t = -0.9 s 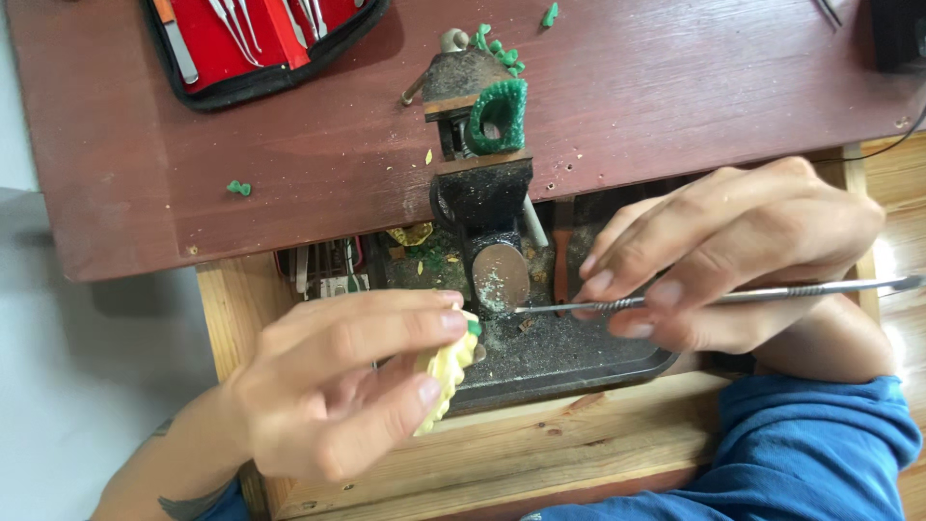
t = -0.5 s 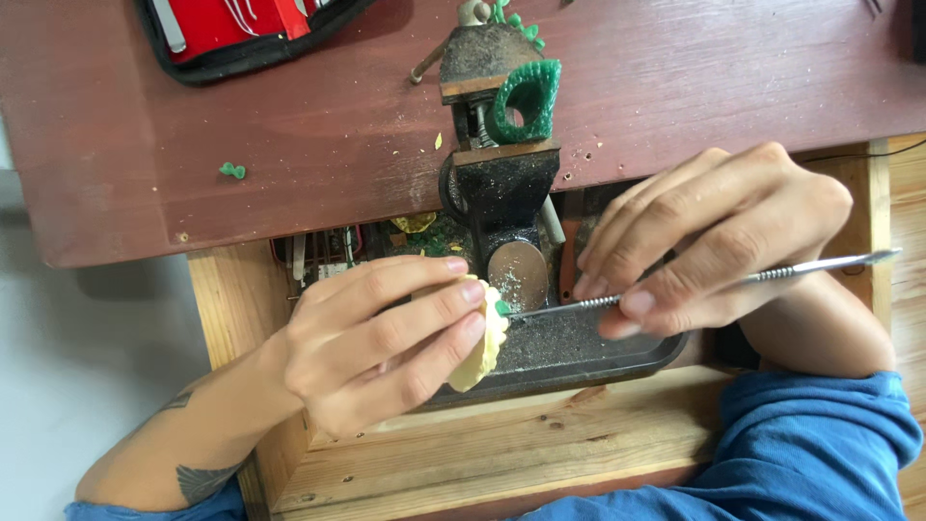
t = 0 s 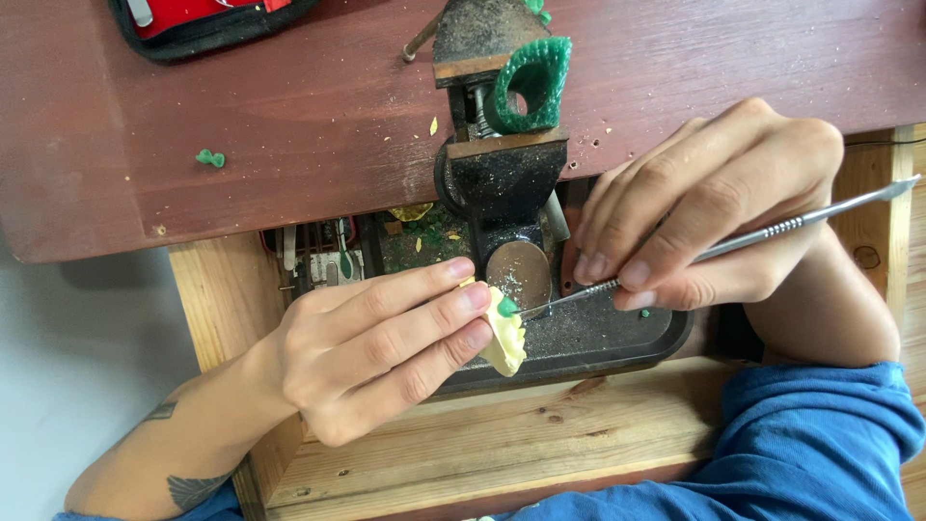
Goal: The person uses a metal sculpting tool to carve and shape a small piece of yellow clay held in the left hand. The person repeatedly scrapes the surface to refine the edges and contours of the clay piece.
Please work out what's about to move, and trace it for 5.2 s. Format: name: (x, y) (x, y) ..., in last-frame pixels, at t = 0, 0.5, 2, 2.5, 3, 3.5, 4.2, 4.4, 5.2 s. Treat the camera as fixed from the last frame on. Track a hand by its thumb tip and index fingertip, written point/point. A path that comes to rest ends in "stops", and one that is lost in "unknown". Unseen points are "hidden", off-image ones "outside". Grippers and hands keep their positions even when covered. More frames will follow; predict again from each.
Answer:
yellow dental arch model: (501, 330) (500, 329) (477, 308) (478, 307) (474, 305) (479, 301) (543, 377) (566, 389) (569, 364)
metal sculpting tool: (719, 249) (733, 266) (710, 229) (702, 213) (701, 220) (703, 182) (730, 398) (746, 425) outside
small green wax tooth piece: (506, 307) (507, 309) (517, 332) (516, 331) (515, 330) (516, 330) hidden hidden (863, 483)
left hand: (473, 330)/(484, 325) (472, 332)/(485, 323) (457, 366)/(491, 350) (471, 339)/(493, 342) (473, 338)/(491, 341) (476, 335)/(490, 340) (553, 407)/(582, 432) (578, 459)/(602, 439) (568, 405)/(601, 457)
right hand: (626, 301)/(627, 290) (630, 308)/(622, 308) (642, 308)/(620, 276) (612, 291)/(631, 253) (604, 296)/(628, 260) (591, 280)/(614, 249) (616, 447)/(734, 450) (640, 442)/(773, 467) (840, 491)/outside

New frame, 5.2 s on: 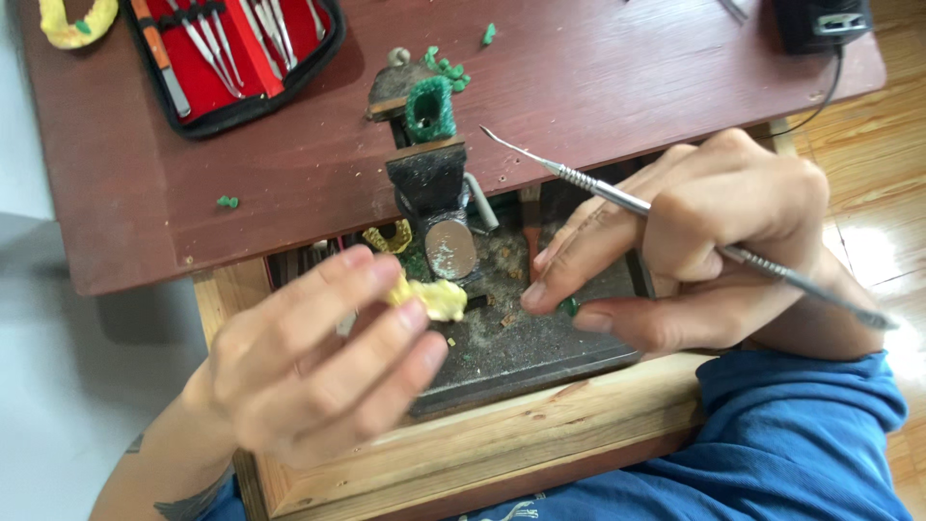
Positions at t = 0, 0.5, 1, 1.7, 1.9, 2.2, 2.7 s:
yellow dental arch model: (427, 295) hidden hidden (484, 118) stops
metal sculpting tool: (683, 229) (742, 151) (790, 159) (562, 228) (494, 253) (597, 84) (532, 89)
small green wax tooth piece: (569, 307) (615, 256) (614, 154) (456, 283) (407, 290) (382, 296) (347, 304)
left hand: (428, 323)/(434, 338) (534, 175)/(542, 170) (524, 110)/(525, 118) (440, 297)/(450, 256) (407, 308)/(399, 271) (348, 316)/(344, 310) (343, 311)/(333, 308)
right hand: (566, 320)/(699, 281) (637, 273)/(753, 201) (604, 170)/(737, 175) (454, 294)/(520, 297) (420, 307)/(458, 302) (547, 44)/(565, 28) (513, 60)/(482, 35)

